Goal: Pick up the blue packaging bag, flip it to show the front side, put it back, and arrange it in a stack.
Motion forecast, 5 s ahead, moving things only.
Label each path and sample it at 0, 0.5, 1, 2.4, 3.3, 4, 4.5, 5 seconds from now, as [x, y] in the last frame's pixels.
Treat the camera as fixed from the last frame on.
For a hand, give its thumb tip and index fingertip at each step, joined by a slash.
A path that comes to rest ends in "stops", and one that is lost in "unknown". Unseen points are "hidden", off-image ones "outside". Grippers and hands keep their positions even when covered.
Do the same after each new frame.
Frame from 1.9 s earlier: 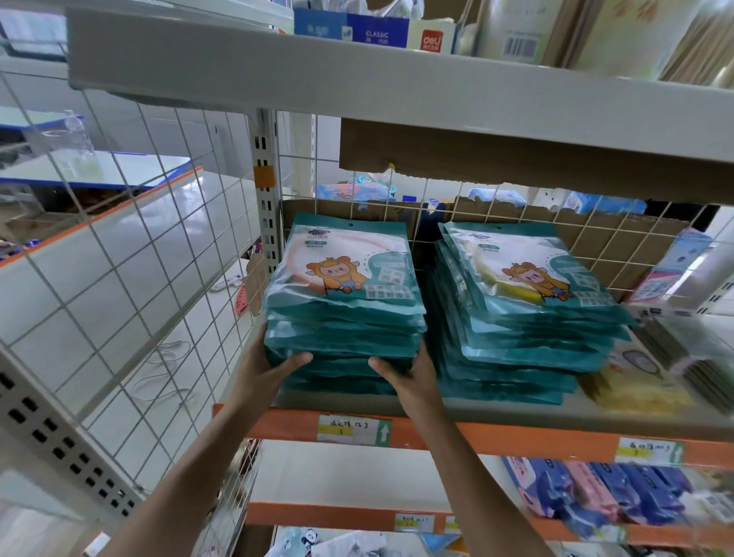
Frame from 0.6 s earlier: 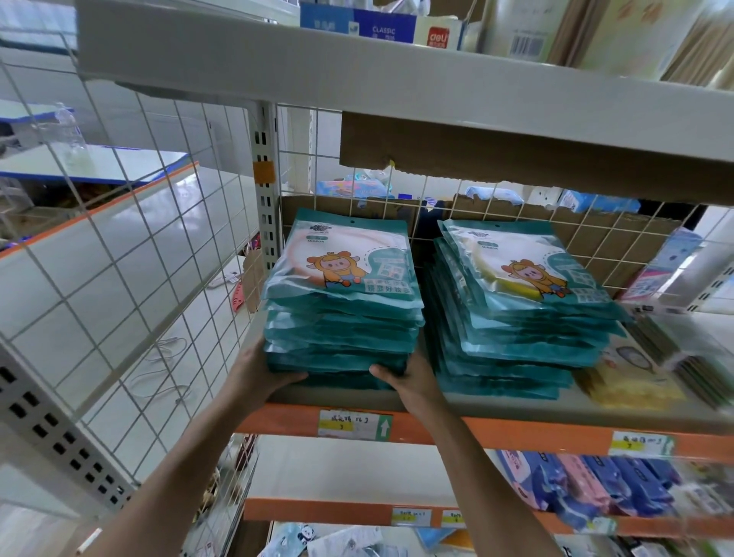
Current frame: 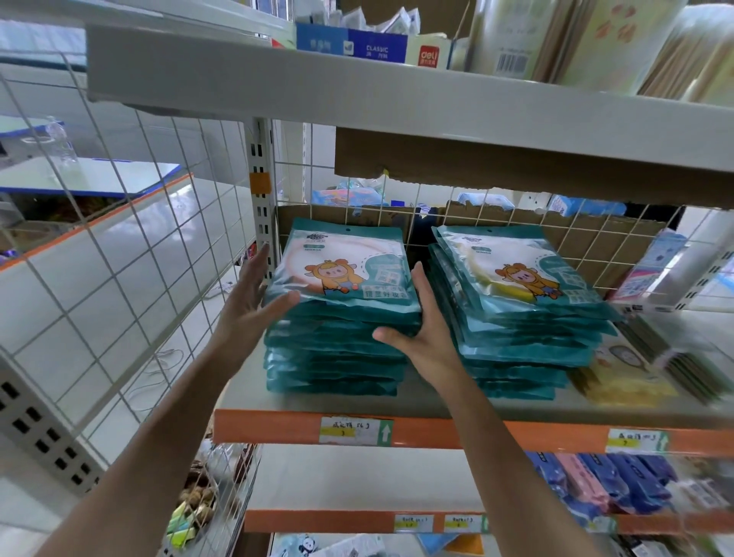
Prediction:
stack of teal bags with yellow mirrors: [516, 308] [516, 308] [516, 308] [540, 318] [498, 310] [542, 310] [534, 312] [536, 314]
left hand: [309, 305]/[279, 243] [321, 307]/[303, 258] [359, 311]/[345, 248] [526, 303]/[487, 264] [481, 249]/[454, 245] [575, 281]/[486, 247] [516, 304]/[468, 261] [491, 310]/[459, 277]
right hand: [369, 331]/[411, 265] [374, 319]/[400, 271] [399, 328]/[427, 274] [612, 346]/[589, 284] [535, 262]/[537, 266] [582, 294]/[582, 281] [579, 310]/[565, 287] [592, 314]/[578, 285]

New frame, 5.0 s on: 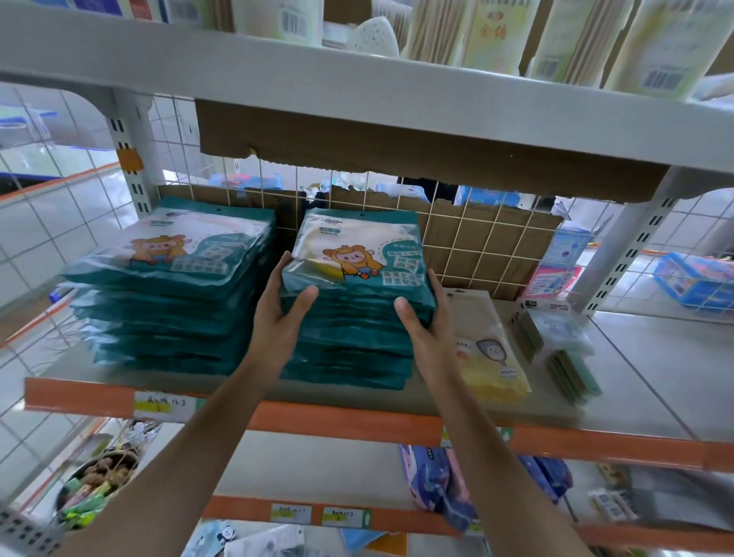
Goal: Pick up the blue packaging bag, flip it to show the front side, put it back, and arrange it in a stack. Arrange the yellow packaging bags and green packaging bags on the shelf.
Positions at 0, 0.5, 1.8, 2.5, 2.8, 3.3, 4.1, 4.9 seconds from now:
left hand: [310, 289]/[289, 256] [316, 319]/[297, 289] [309, 338]/[296, 308] [321, 353]/[305, 319] [326, 353]/[306, 317] [322, 293]/[308, 232] [463, 357]/[472, 311] [480, 328]/[462, 307]
right hand: [389, 295]/[418, 270] [386, 313]/[404, 297] [374, 349]/[398, 323] [366, 377]/[400, 332] [372, 370]/[408, 329] [403, 335]/[443, 255] [490, 377]/[511, 303] [492, 349]/[495, 321]

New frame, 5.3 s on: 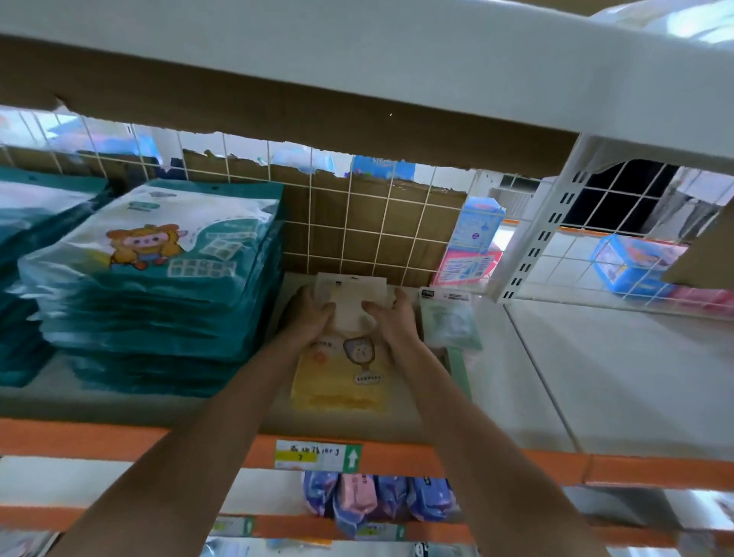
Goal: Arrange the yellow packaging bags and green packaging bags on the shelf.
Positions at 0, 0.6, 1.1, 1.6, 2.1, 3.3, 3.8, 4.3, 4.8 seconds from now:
left hand: [333, 301]/[316, 285] [336, 300]/[323, 283] [337, 321]/[319, 298] [332, 338]/[305, 310] [350, 397]/[321, 320] [334, 404]/[311, 323] [331, 392]/[309, 329] stops
right hand: [367, 304]/[389, 288] [348, 304]/[373, 287] [348, 324]/[370, 306] [350, 349]/[390, 325] [334, 393]/[364, 348] [356, 409]/[382, 336] [356, 395]/[377, 345] [353, 398]/[383, 342] [352, 400]/[383, 346]

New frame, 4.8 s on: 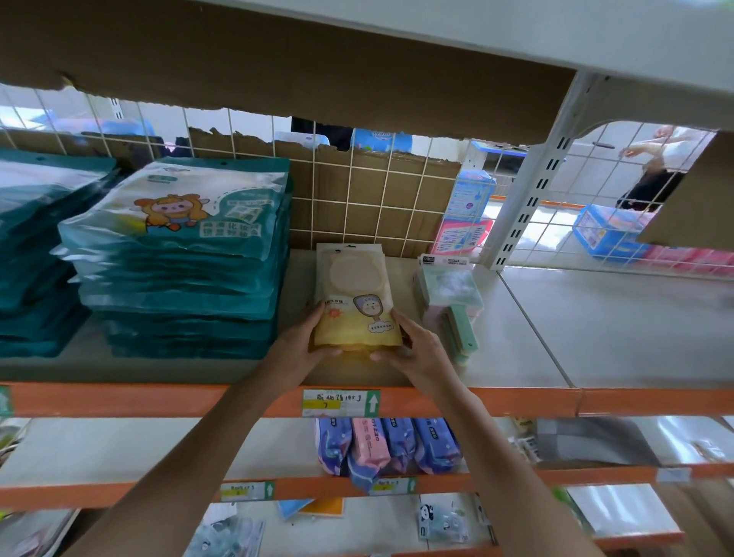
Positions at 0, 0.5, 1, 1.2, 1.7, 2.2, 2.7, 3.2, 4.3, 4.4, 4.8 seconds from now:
left hand: [343, 348]/[324, 294] [345, 349]/[317, 293] [347, 352]/[317, 294] [337, 299]/[306, 279] [344, 256]/[328, 252] [341, 261]/[327, 248] [341, 259]/[327, 245] [357, 299]/[324, 268] [345, 362]/[322, 285] [345, 361]/[324, 285] [350, 355]/[319, 287]
right hand: [368, 353]/[392, 306] [367, 352]/[393, 302] [368, 348]/[381, 312] [376, 304]/[392, 288] [370, 267]/[393, 254] [356, 266]/[372, 257] [357, 266]/[380, 250] [361, 303]/[376, 282] [369, 364]/[384, 310] stops

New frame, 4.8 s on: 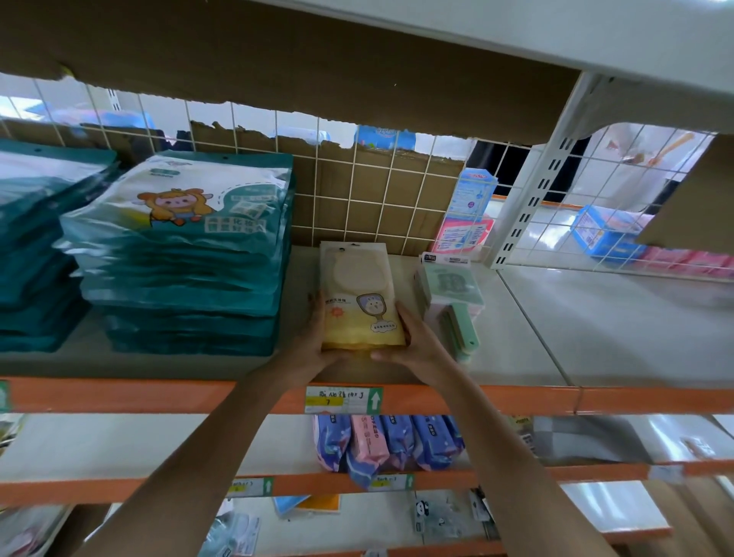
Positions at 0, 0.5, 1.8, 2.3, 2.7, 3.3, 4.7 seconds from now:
stack of packaged green hand mirrors: [450, 295] [450, 295] [449, 296] [429, 295] [426, 295] [449, 293] [453, 291]
left hand: [353, 351]/[322, 283] [351, 348]/[326, 286] [458, 304]/[447, 257] [458, 280]/[432, 266] [441, 283]/[438, 274] [457, 285]/[448, 277] [458, 293]/[440, 275]
right hand: [370, 363]/[385, 310] [379, 363]/[381, 315] [463, 302]/[477, 263] [473, 301]/[470, 268] [461, 304]/[455, 281] [485, 290]/[467, 276] [486, 304]/[478, 286]

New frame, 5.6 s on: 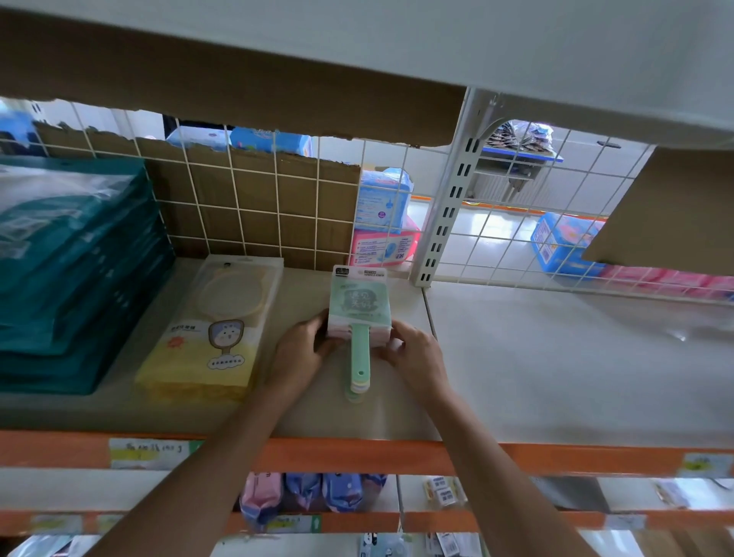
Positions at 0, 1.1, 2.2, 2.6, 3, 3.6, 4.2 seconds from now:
left hand: [342, 330]/[335, 304] [342, 331]/[338, 314] [335, 321]/[328, 297] [334, 336]/[317, 310] [341, 390]/[342, 370] [357, 390]/[349, 382] [357, 394]/[344, 387]
right hand: [374, 346]/[376, 319] [379, 340]/[375, 329] [380, 328]/[379, 305] [389, 345]/[399, 321] [377, 386]/[375, 368] [362, 394]/[360, 380] [358, 396]/[359, 381]

